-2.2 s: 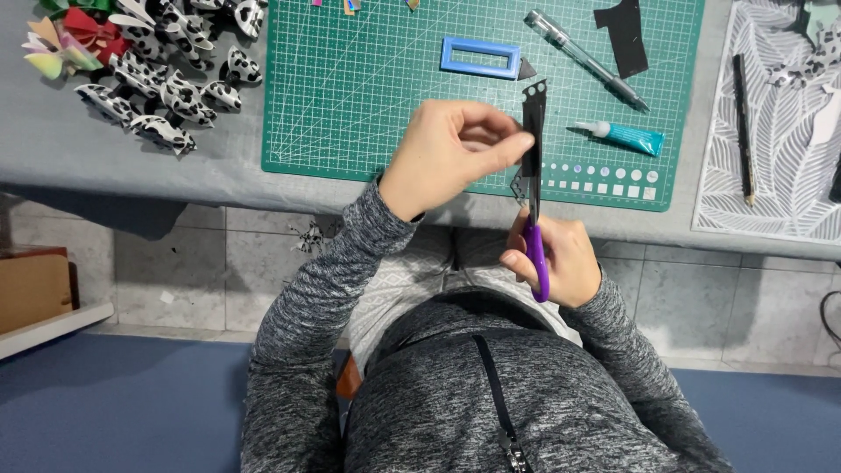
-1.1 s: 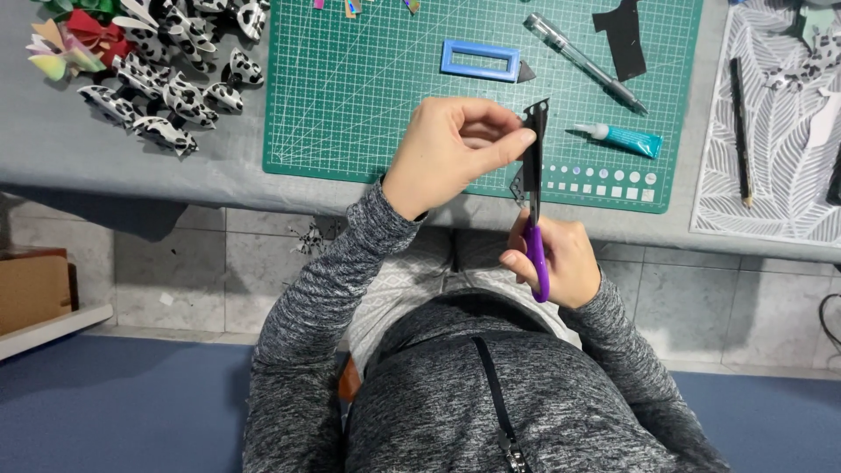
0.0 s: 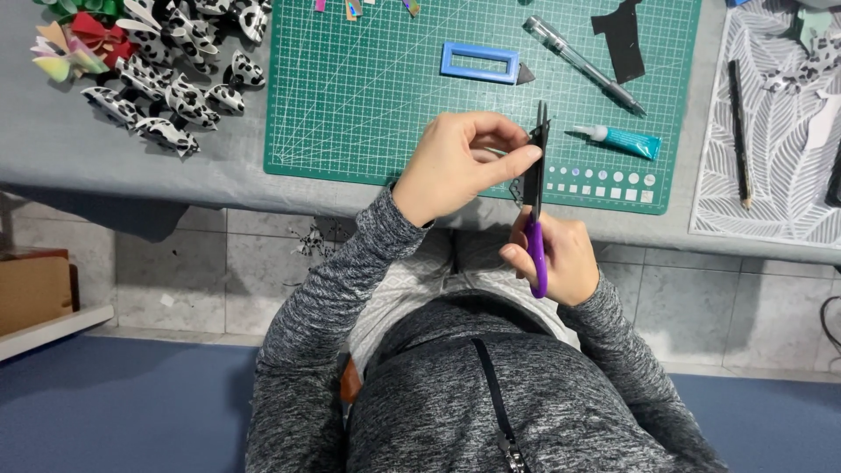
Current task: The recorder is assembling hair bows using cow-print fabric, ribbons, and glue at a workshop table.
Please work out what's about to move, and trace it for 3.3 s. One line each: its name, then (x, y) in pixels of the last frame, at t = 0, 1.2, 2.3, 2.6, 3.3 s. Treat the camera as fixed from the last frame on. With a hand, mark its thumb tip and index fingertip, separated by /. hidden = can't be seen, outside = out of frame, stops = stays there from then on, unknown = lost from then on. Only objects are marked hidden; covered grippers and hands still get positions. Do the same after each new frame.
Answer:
purple-handled scissors: (536, 214) (549, 217) (740, 162) (754, 165) (747, 177)
narrow black fabric strip: (530, 171) (500, 179) (413, 179) (406, 175) hidden
long thin black fabric scrap: (519, 189) (525, 182) (538, 174) stops
left hand: (529, 154)/(524, 147) (518, 162)/(514, 166) (412, 172)/(418, 163) (408, 179)/(404, 173) (407, 244)/(403, 236)
right hand: (500, 247)/(519, 245) (532, 265)/(545, 253) (686, 208)/(734, 168) (713, 198)/(747, 165) (495, 161)/(540, 74)

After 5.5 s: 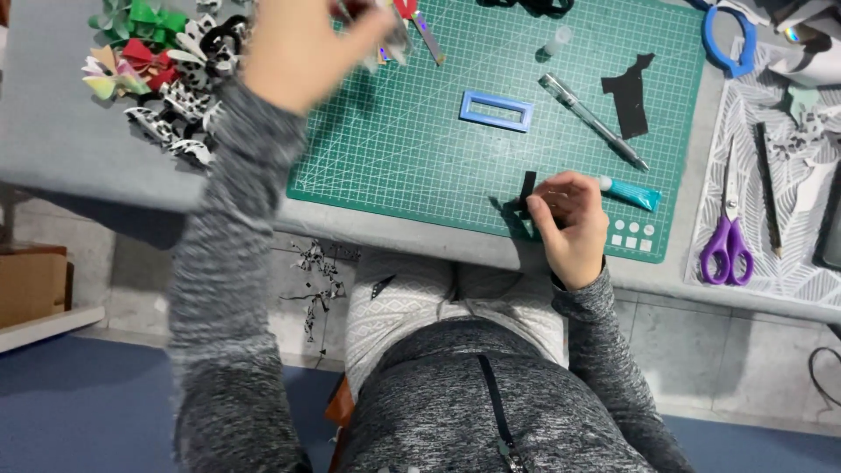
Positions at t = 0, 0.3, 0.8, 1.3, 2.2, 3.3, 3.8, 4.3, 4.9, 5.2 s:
narrow black fabric strip: (528, 191) (543, 185) (521, 225) (526, 240) stops
teal glue tube: (627, 192) (627, 192) (627, 192) (629, 189) (617, 231) (602, 236) stops
cow-print bow with black hair tie: (381, 24) (487, 179) (495, 179) stops
left hand: (407, 47)/(392, 36) (494, 176)/(477, 167) (527, 215)/(528, 197) (524, 231)/(531, 221) (521, 230)/(527, 226) (522, 235)/(528, 227) stops
right hand: (531, 200)/(553, 179) (545, 196)/(566, 180) (531, 226)/(560, 205) (624, 198)/(635, 176) (674, 249)/(675, 232) (653, 253)/(655, 242) (656, 253)/(657, 242) (656, 252)/(656, 242) (658, 251)/(657, 243) (663, 249)/(661, 244)

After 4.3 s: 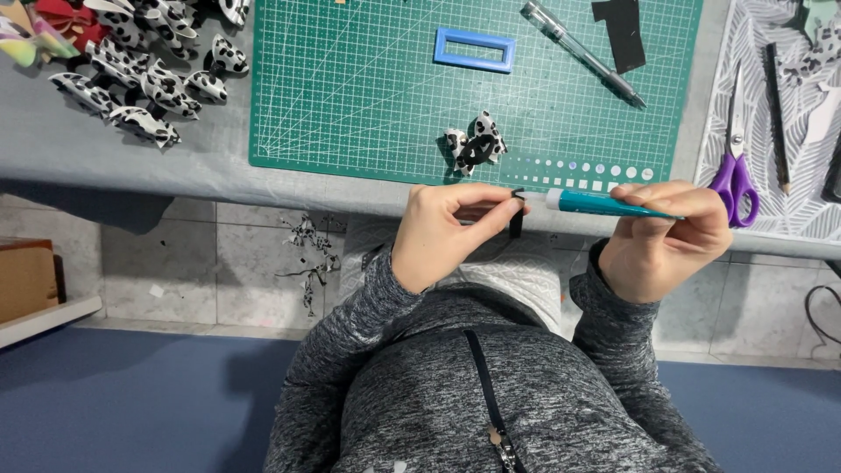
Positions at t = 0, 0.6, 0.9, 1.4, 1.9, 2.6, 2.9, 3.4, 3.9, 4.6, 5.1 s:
narrow black fabric strip: (516, 214) (517, 215) (517, 215) (518, 216) (476, 227) (514, 211) (513, 221) (535, 124) (523, 118) (575, 124) (551, 153)
teal glue tube: (597, 202) (598, 203) (601, 203) (612, 195) (629, 135) (602, 120) stops
cow-print bow with black hair tie: (474, 143) (474, 143) (474, 143) (474, 143) (474, 143) (474, 143) (474, 143) (483, 142) (478, 153) (505, 145) (509, 141)
left hand: (511, 207)/(518, 194) (512, 208)/(519, 195) (513, 208)/(520, 195) (513, 210)/(518, 197) (470, 220)/(468, 211) (502, 214)/(508, 198) (503, 221)/(514, 204) (458, 157)/(464, 137) (467, 159)/(457, 122) (494, 152)/(492, 143) (489, 156)/(497, 140)
right hand: (659, 216)/(658, 203) (660, 214)/(660, 205) (666, 211)/(664, 205) (680, 205)/(677, 194) (675, 143)/(683, 145) (554, 195)/(544, 192) (525, 220)/(519, 215) (538, 144)/(543, 128) (510, 145)/(524, 110) (575, 132)/(587, 118) (552, 155)/(568, 143)

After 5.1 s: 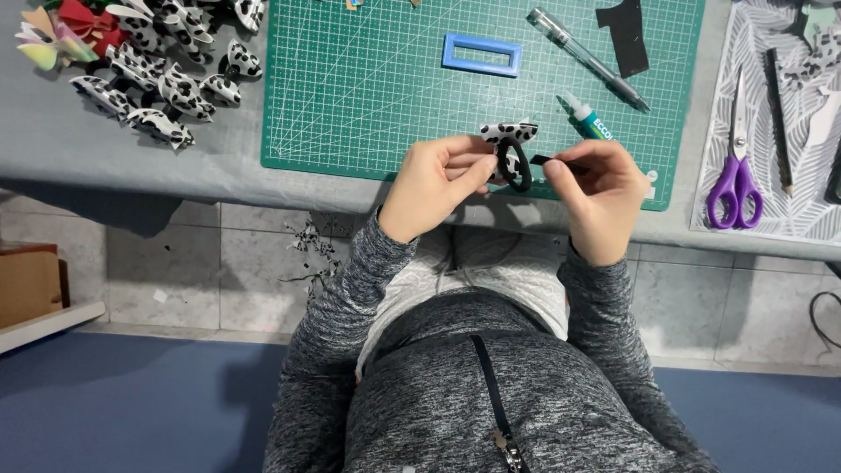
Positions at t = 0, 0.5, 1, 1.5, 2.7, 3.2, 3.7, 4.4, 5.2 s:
narrow black fabric strip: (552, 162) (549, 163) (550, 165) (547, 164) (544, 164) (528, 159) (529, 175) stops
cow-print bow with black hair tie: (510, 150) (514, 153) (517, 153) (517, 154) (515, 154) (501, 152) (504, 167) stops
left hand: (490, 164)/(498, 148) (496, 164)/(501, 148) (501, 167)/(505, 148) (505, 161)/(498, 148) (501, 159)/(499, 148) (490, 156)/(488, 150) (490, 171)/(487, 165) stops
right hand: (552, 163)/(569, 152) (531, 157)/(567, 143) (528, 155)/(569, 144) (528, 156)/(569, 144) (525, 160)/(564, 145) (692, 142)/(726, 127) (838, 131)/(832, 128) (836, 128)/(840, 120) outside/(824, 123)

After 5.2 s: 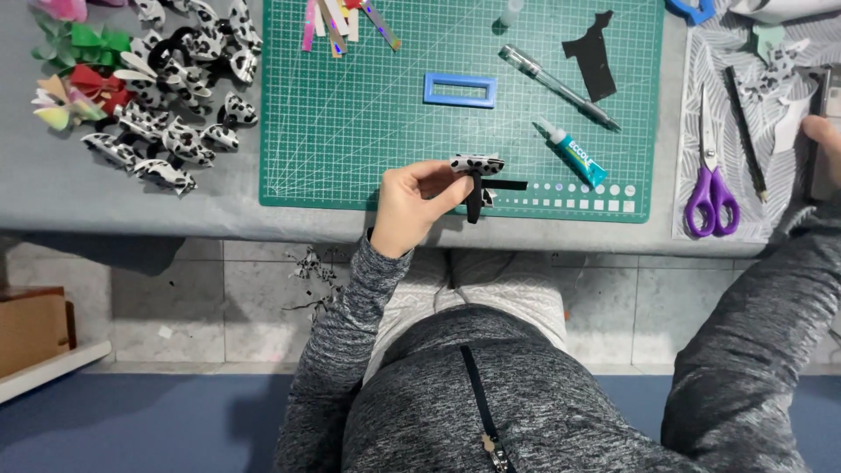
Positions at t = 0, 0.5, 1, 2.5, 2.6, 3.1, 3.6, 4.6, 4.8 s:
narrow black fabric strip: (503, 185) (503, 190) (496, 193) (507, 179) (509, 179) (498, 188) (492, 231) (488, 281) (484, 287)
cow-print bow with black hair tie: (477, 179) (475, 184) (475, 188) (481, 195) (481, 195) (492, 220) (509, 256) (502, 276) (499, 274)
left hand: (467, 183)/(464, 171) (463, 189)/(463, 182) (462, 194)/(465, 184) (470, 199)/(473, 175) (471, 199)/(475, 175) (480, 222)/(478, 201) (489, 253)/(495, 239) (487, 284)/(485, 289) (501, 276)/(483, 294)
right hand: (805, 123)/(789, 118) (705, 159)/(724, 138) (496, 199)/(499, 181) (498, 187)/(497, 172) (500, 189)/(496, 176) (498, 200)/(513, 158) (506, 234)/(510, 224) (527, 270)/(511, 266) (526, 265)/(507, 258)

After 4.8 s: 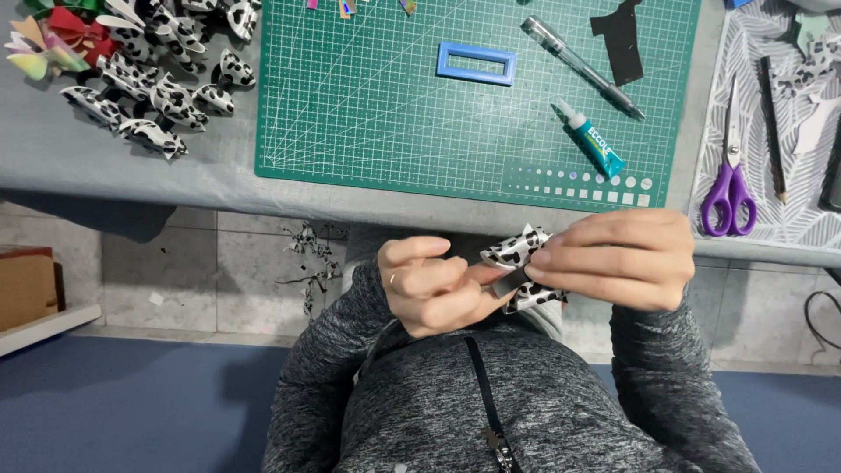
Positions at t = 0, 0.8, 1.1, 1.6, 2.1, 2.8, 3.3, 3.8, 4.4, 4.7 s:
narrow black fabric strip: (509, 282) (529, 280) (528, 278) (526, 273) (490, 208) (493, 177) (514, 169) (520, 165) (518, 150) (517, 154)
cow-print bow with black hair tie: (526, 271) (529, 271) (530, 271) (530, 268) (526, 218) (524, 169) (528, 162) (526, 160) (524, 149) (524, 153)
left hand: (526, 272)/(507, 290) (505, 277)/(525, 290) (503, 287)/(526, 289) (505, 287)/(519, 285) (500, 213)/(502, 193) (504, 181)/(494, 139) (506, 174)/(494, 153) (507, 181)/(503, 169) (508, 205)/(508, 161) (514, 226)/(508, 167)
right hand: (556, 263)/(537, 254) (560, 276)/(553, 276) (552, 271)/(543, 278) (559, 263)/(536, 266) (533, 210)/(543, 176) (530, 174)/(540, 139) (529, 170)/(550, 132) (526, 169)/(561, 141) (531, 172)/(582, 163) (529, 174)/(578, 158)

